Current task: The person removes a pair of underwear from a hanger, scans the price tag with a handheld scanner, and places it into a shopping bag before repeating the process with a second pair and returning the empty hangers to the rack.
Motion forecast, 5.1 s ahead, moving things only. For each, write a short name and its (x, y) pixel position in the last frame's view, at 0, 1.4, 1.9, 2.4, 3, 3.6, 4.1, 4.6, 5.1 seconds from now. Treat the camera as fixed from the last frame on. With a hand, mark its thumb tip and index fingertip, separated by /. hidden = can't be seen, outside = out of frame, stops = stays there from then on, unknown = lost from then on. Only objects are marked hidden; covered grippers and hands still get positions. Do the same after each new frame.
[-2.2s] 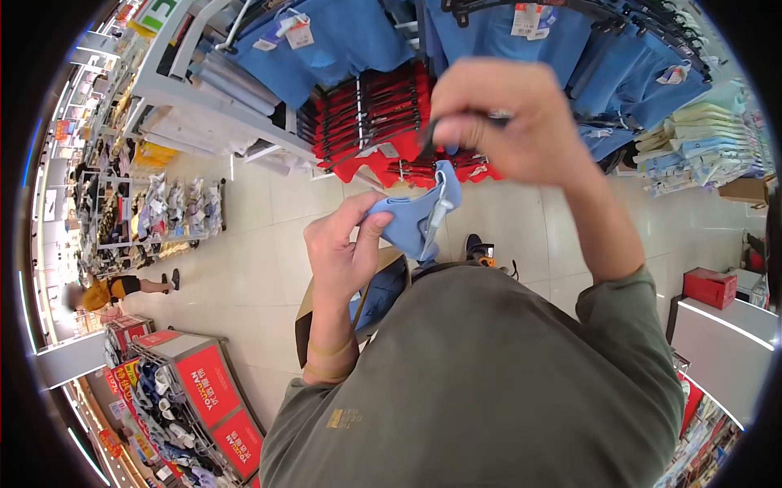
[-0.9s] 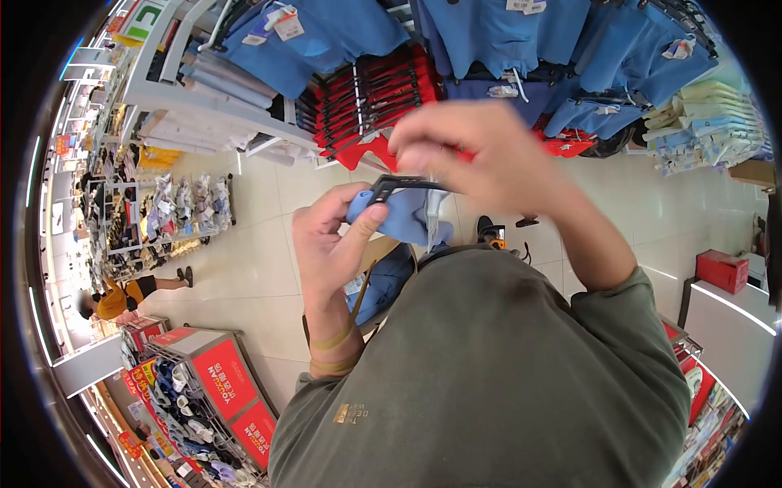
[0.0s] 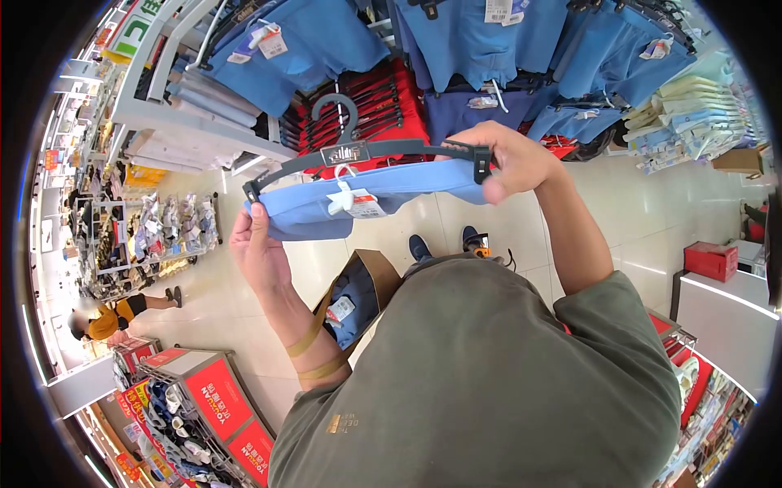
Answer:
light blue boxer briefs: (360, 201) (416, 221) (417, 229) (414, 229) (411, 240) (421, 243) (391, 181) (417, 175) (463, 185)
black plastic clip hanger: (354, 152) (373, 228) (372, 234) (376, 229) (382, 219) (403, 218) (352, 124) (348, 124) (419, 135)
brown paper shopping bag: (354, 299) (330, 300) (328, 300) (329, 300) (329, 303) (336, 306) (334, 324) (392, 329) (436, 319)
left hand: (254, 207)/(261, 201) (376, 232)/(395, 209) (377, 233)/(395, 211) (375, 229)/(391, 193) (377, 225)/(385, 211) (403, 220)/(404, 209) (276, 274)/(252, 214) (370, 198)/(372, 160) (409, 186)/(436, 158)
right hand: (467, 198)/(453, 177) (416, 223)/(411, 190) (410, 199)/(409, 165) (409, 221)/(401, 195) (414, 233)/(409, 217) (425, 236)/(423, 214) (475, 97)/(471, 90) (492, 67)/(478, 75) (491, 230)/(505, 223)

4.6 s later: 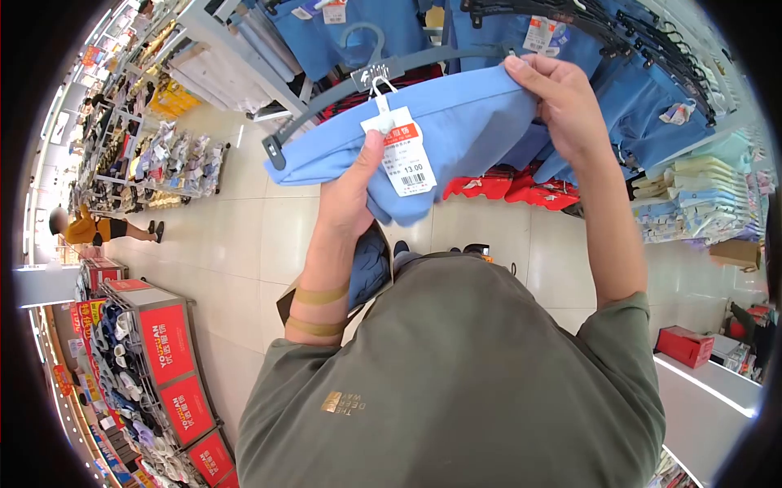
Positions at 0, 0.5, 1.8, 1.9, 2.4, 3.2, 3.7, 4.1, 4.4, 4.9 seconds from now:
light blue boxer briefs: (422, 134) (437, 149) (386, 170) (371, 172) (307, 181) (288, 185) (305, 205) (322, 218) (332, 230) (349, 117)
black plastic clip hanger: (379, 74) (422, 96) (373, 105) (350, 109) (266, 141) (246, 149) (278, 157) (301, 173) (312, 185) (339, 39)
black handheld barcode scanner: (477, 251) hidden (502, 258) (516, 248) (344, 236) (297, 231) (428, 273) (383, 155) stops
brown paper shopping bag: (354, 271) (400, 270) (341, 279) (322, 281) (244, 273) (217, 267) (210, 265) (204, 258) (202, 255) (222, 236)
left hand: (376, 136)/(388, 115) (413, 135)/(443, 126) (359, 151)/(358, 134) (332, 156)/(332, 138) (245, 177)/(251, 164) (225, 186)/(230, 173) (237, 196)/(247, 179) (255, 205)/(268, 193) (258, 209)/(272, 199) (242, 165)/(244, 162)
right hand: (509, 64)/(498, 71) (475, 205)/(490, 205) (496, 256)/(497, 258) (510, 241)/(512, 241) (328, 265)/(329, 253) (293, 262)/(293, 235) (419, 282)/(432, 276) (335, 157)/(337, 139) (303, 189)/(307, 185) (344, 25)/(343, 19)

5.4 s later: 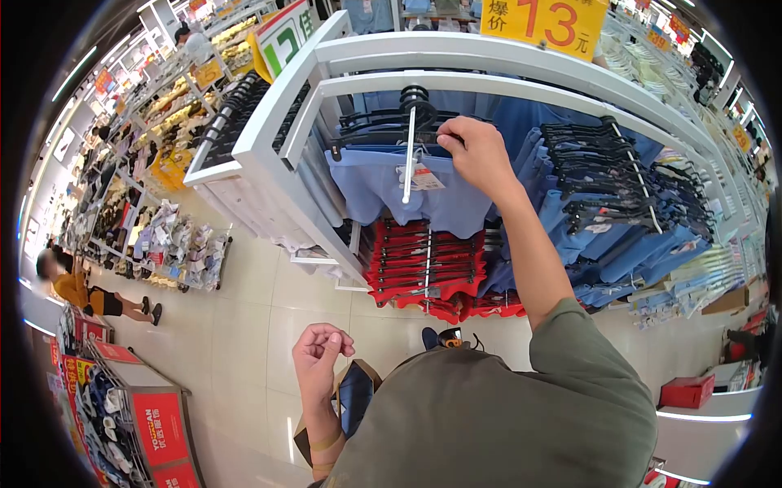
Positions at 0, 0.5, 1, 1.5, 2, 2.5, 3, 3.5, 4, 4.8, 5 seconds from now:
brown paper shopping bag: (345, 403) (356, 382) (357, 391) (346, 433) (371, 456) (480, 448) (506, 447) (496, 443) (485, 439) (471, 440) (445, 436)
left hand: (336, 333)/(338, 333) (348, 314)/(350, 314) (349, 324)/(350, 324) (325, 376)/(328, 378) (381, 398)/(382, 396) (483, 391)/(482, 391) (511, 388)/(509, 387) unknown
right hand: (444, 137)/(444, 132) (436, 134)/(438, 130) (431, 132)/(434, 133) (454, 194)/(465, 169) (644, 264)/(654, 253) (654, 231)/(661, 222) (650, 242)/(655, 234) (645, 246)/(648, 234) (639, 238)/(640, 227) (607, 314)/(611, 307) (511, 386)/(506, 383)

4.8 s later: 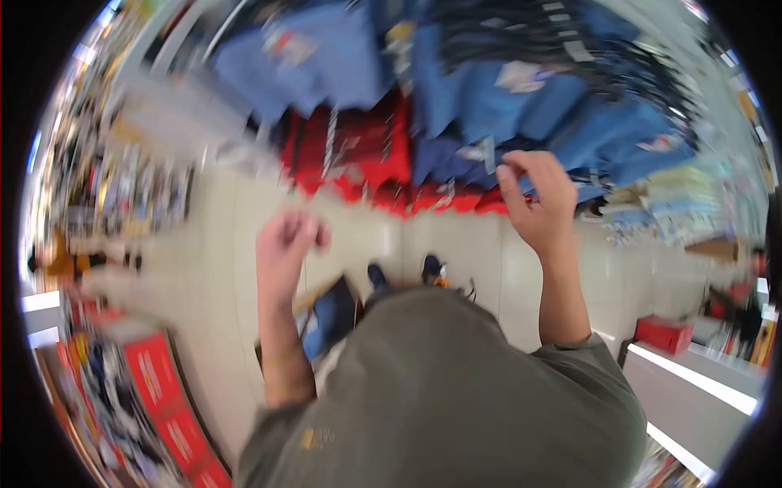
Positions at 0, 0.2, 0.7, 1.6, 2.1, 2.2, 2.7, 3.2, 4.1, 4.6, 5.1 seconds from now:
light blue boxer briefs: hidden hidden hidden (318, 312) (429, 228) (395, 247) (397, 226) (346, 231) (342, 230) (352, 239) (354, 220)
brown paper shopping bag: (318, 323) (295, 315) (295, 301) (280, 311) (262, 341) (262, 346) (282, 321) (277, 319) (275, 302) (290, 314) (303, 310)
left hand: (314, 220)/(316, 222) (291, 183)/(297, 184) (332, 157)/(336, 159) (312, 182)/(316, 184) (299, 249)/(325, 201) (300, 276)/(325, 194) (328, 229)/(339, 205) (299, 211)/(331, 197) (342, 229)/(329, 208) (311, 212)/(308, 205) (351, 249)/(360, 190)
right hand: (507, 170)/(511, 158) (397, 267)/(391, 262) (298, 299)/(293, 298) (341, 297)/(330, 291) (421, 216)/(410, 188) (414, 218)/(404, 193) (461, 175)/(458, 157) (385, 260)/(366, 232) (375, 235)/(373, 219) (367, 217)/(371, 219) (349, 182)/(356, 192)

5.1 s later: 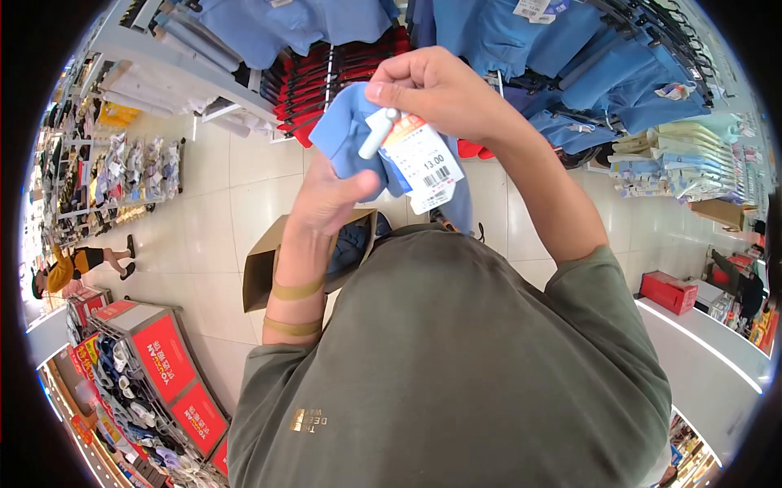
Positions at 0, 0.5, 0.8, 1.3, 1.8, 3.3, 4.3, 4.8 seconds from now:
light blue boxer briefs: (373, 140) (342, 153) (336, 162) (326, 168) (328, 173) (335, 191) (427, 179) (444, 158)
black handheld barcode scanner: (441, 221) (441, 221) (441, 221) (441, 221) (441, 221) (441, 221) (555, 161) (524, 203)
brown paper shopping bag: (315, 254) (285, 270) (286, 273) (277, 277) (282, 281) (317, 310) (410, 309) (426, 279)
left hand: (373, 169)/(376, 109) (356, 146)/(346, 112) (341, 154)/(336, 117) (341, 180)/(334, 123) (347, 191)/(334, 127) (338, 192)/(315, 137) (423, 158)/(406, 123) (447, 135)/(425, 101)
right hand: (366, 95)/(373, 110) (392, 178)/(421, 174) (405, 146)/(420, 156) (386, 156)/(389, 153) (387, 166)/(387, 156) (431, 192)/(430, 183) (548, 171)/(549, 170) (534, 249)/(529, 231)

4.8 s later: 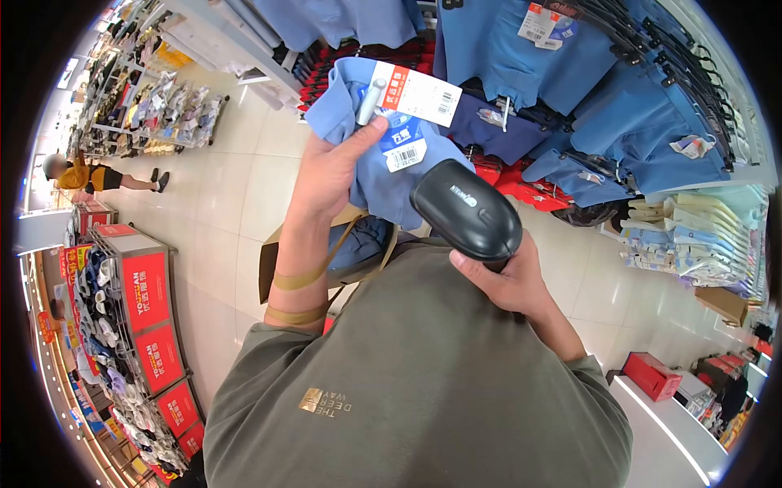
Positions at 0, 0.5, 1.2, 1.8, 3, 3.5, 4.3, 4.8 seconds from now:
light blue boxer briefs: (381, 144) (413, 152) (450, 172) (362, 124) (326, 111) (434, 111) (493, 99) (435, 83)
black handheld barcode scanner: (467, 211) (490, 236) (455, 237) (455, 237) hidden hidden hidden hidden
brown paper shopping bag: (336, 250) (343, 251) (318, 209) (249, 175) (229, 166) (332, 173) (431, 160) (371, 130)
left hand: (384, 122)/(378, 92) (411, 145)/(405, 112) (454, 193)/(441, 147) (352, 91)/(368, 94) (329, 104)/(337, 103) (428, 95)/(428, 93) (481, 99)/(477, 87) (430, 73)/(427, 55)
right hand: (457, 256)/(456, 236) (477, 244)/(487, 245) (462, 178)/(467, 143) (379, 132)/(385, 126) (323, 95)/(336, 80) (437, 93)/(442, 81) (498, 100)/(514, 93) (434, 89)/(453, 77)

